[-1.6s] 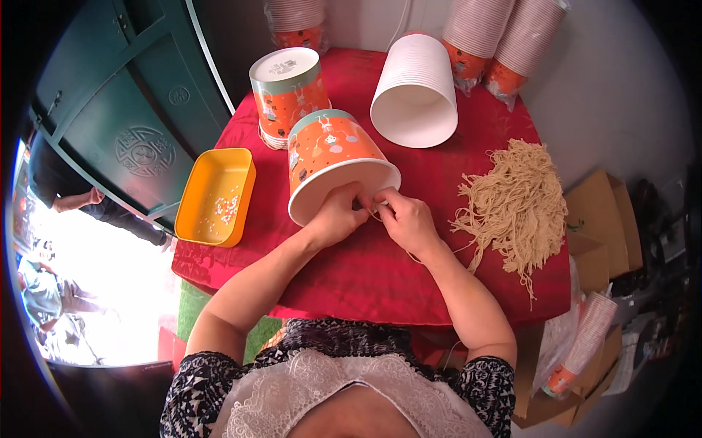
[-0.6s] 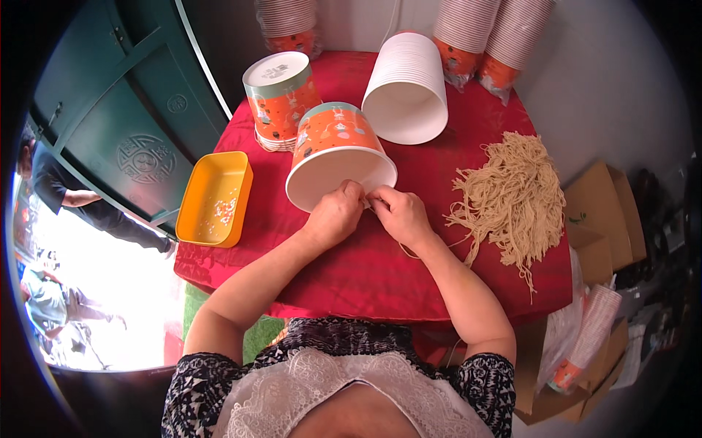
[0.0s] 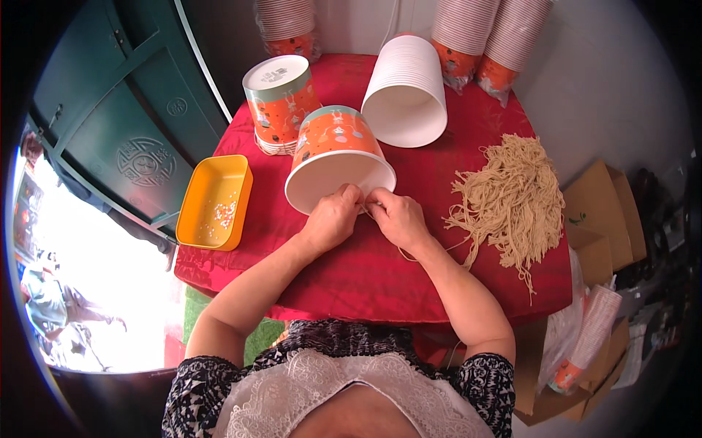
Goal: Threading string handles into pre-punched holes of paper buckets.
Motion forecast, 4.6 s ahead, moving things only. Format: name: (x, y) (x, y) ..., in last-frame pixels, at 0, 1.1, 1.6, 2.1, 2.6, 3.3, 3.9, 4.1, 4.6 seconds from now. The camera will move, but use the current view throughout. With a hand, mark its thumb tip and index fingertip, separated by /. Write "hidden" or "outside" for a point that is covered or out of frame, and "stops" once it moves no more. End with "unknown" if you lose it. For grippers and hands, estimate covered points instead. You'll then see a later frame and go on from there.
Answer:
orange patterned paper bucket: (339, 158) (321, 159) (329, 158) (339, 162) stops
tan piece of string: (369, 215) (369, 215) (369, 219) (372, 242) (393, 210) (374, 207) (370, 206) stops
left hand: (355, 206)/(355, 200) (354, 199)/(349, 203) (360, 193)/(360, 198) (364, 196)/(362, 203) (364, 195)/(363, 202) (365, 193)/(363, 200) (365, 195)/(364, 202) (367, 196)/(365, 201) (368, 188)/(365, 197)
right hand: (371, 205)/(371, 200) (374, 210)/(377, 209) (380, 211)/(382, 210) (374, 212)/(373, 221) (406, 203)/(418, 205) (379, 212)/(385, 210) (371, 209)/(376, 205) stops

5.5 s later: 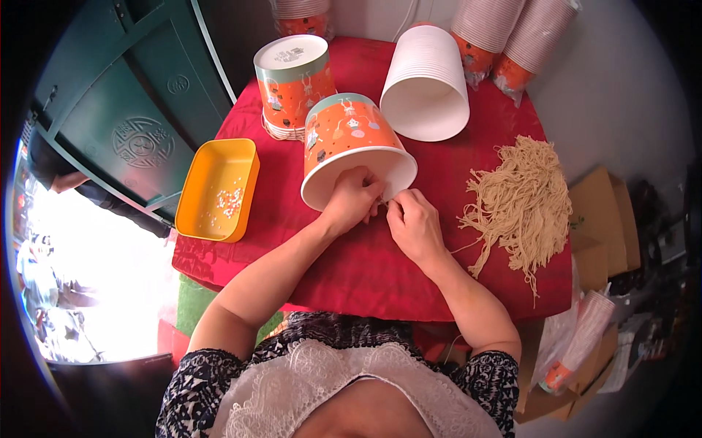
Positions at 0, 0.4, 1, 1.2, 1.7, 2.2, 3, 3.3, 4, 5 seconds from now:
tan piece of string: (385, 204) (389, 204) (400, 206) (397, 208) (390, 202) (393, 203) (388, 197) (388, 195) (385, 193) (378, 197)
right hand: (394, 205)/(398, 200) (395, 210)/(399, 205) (419, 208)/(426, 208) (405, 208)/(413, 207) (400, 203)/(403, 202) (404, 203)/(409, 199) (392, 197)/(394, 196) (395, 192)/(397, 193) (390, 191)/(395, 191) (386, 200)/(388, 196)

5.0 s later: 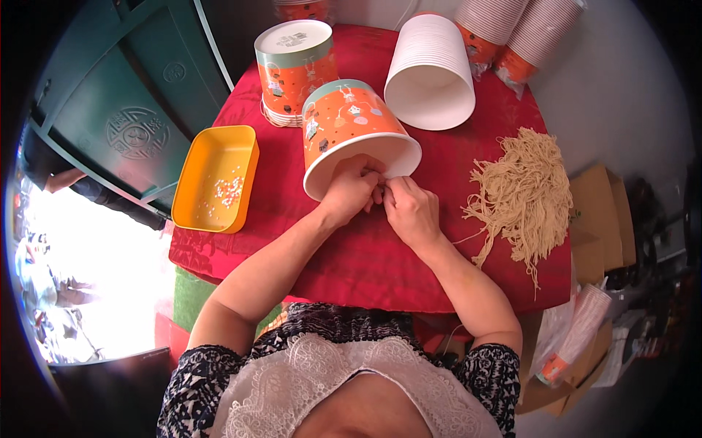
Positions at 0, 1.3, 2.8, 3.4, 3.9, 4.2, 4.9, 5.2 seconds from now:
orange patterned paper bucket: (356, 137) (351, 135) (349, 134) (353, 134) (353, 134) (354, 135) (382, 120) (350, 133)
tan piece of string: (382, 186) (382, 186) (387, 187) (386, 188) (386, 189) (385, 189) (428, 211) (399, 214)
left hand: (379, 177)/(383, 172) (372, 188)/(376, 184) (366, 184)/(366, 191) (372, 189)/(370, 186) (370, 189)/(370, 188) (371, 191)/(370, 191) (391, 247)/(368, 248) (327, 206)/(337, 205)
right hand: (390, 190)/(392, 186) (390, 183)/(388, 183) (398, 187)/(400, 189) (396, 187)/(400, 190) (394, 187)/(398, 189) (396, 184)/(401, 186) (428, 157)/(438, 182) (429, 186)/(434, 205)

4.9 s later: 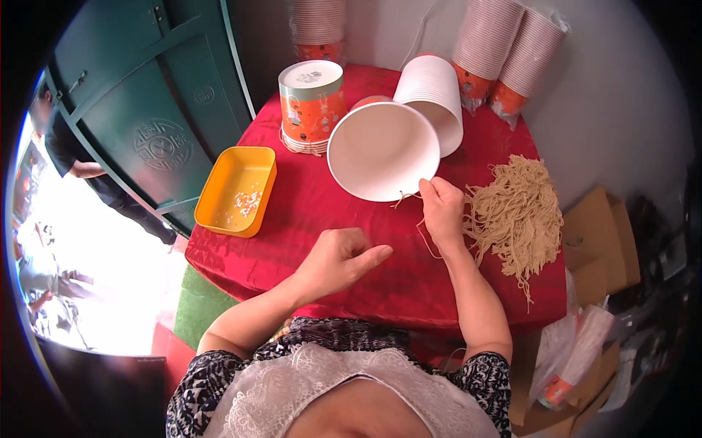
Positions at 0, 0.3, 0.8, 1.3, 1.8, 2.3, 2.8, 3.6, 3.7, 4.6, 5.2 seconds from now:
orange patterned paper bucket: (383, 150) (352, 158) (339, 187) (314, 200) (353, 211) (348, 289) (337, 200) stops
tan piece of string: (421, 228) (392, 224) (383, 231) (374, 238) (414, 273) (423, 242) (432, 208) (424, 229) (415, 228) (384, 220) (383, 220)
left hand: (386, 252)/(366, 255) (332, 211)/(341, 215) (334, 252)/(326, 232) (310, 246)/(328, 246) (324, 285)/(312, 226) (313, 266)/(330, 212) (282, 187)/(292, 179) (296, 184)/(268, 164) (317, 232)/(307, 225) (364, 302)/(364, 294) (351, 283)/(344, 286)
right hand: (422, 181)/(430, 202) (418, 200)/(423, 216) (387, 234)/(389, 233) (382, 239)/(377, 245) (424, 236)/(421, 243) (413, 253)/(418, 253) (471, 269)/(466, 274) (457, 247)/(438, 253) (445, 245)/(427, 251) (387, 283)/(389, 275) (362, 283)/(365, 287)

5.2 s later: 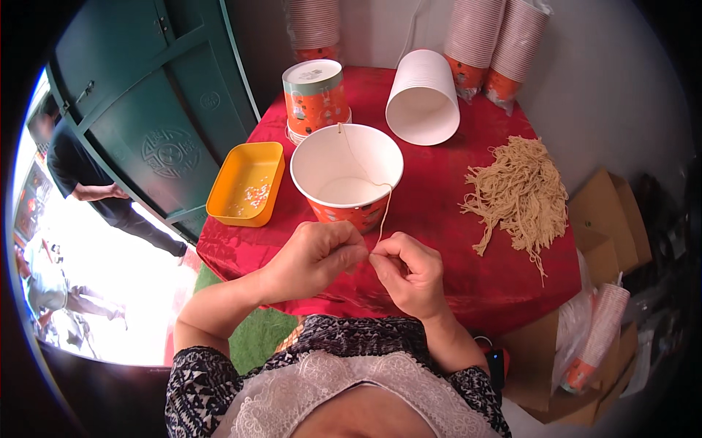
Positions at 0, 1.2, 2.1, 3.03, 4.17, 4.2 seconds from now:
orange patterned paper bucket: (347, 177) (347, 177) (346, 169) (368, 154) (365, 170) (365, 169)
tan piece of string: (389, 191) (380, 184) (384, 188) (376, 137) (368, 182) (366, 183)
left hand: (363, 255)/(356, 259) (314, 184)/(309, 193) (353, 212)/(347, 213) (374, 206)/(372, 202) (391, 209)/(388, 213) (390, 208)/(387, 213)
right hand: (373, 256)/(377, 258) (366, 223)/(373, 231) (368, 230)/(378, 211) (402, 196)/(402, 190) (409, 213)/(403, 201) (407, 213)/(402, 201)

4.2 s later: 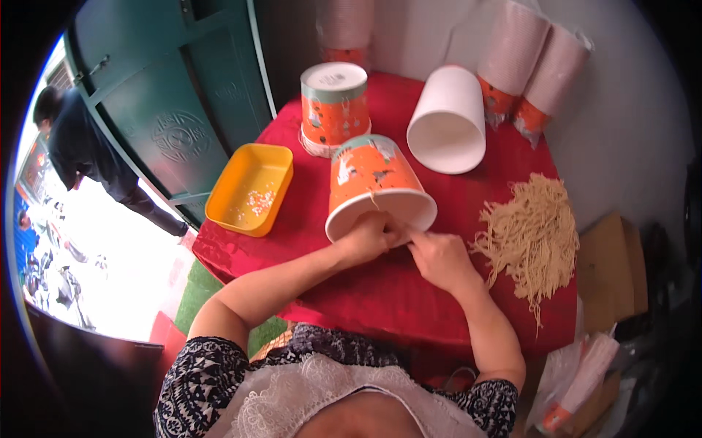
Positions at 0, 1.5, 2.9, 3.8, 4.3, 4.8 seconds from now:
tan piece of string: (376, 205) (375, 238) (384, 228) (379, 230) (372, 232) (369, 233)
right hand: (414, 244)/(411, 231) (407, 233)/(405, 223) (409, 231)/(409, 227) (411, 226)/(408, 219) (409, 230)/(403, 222) (406, 238)/(405, 233)

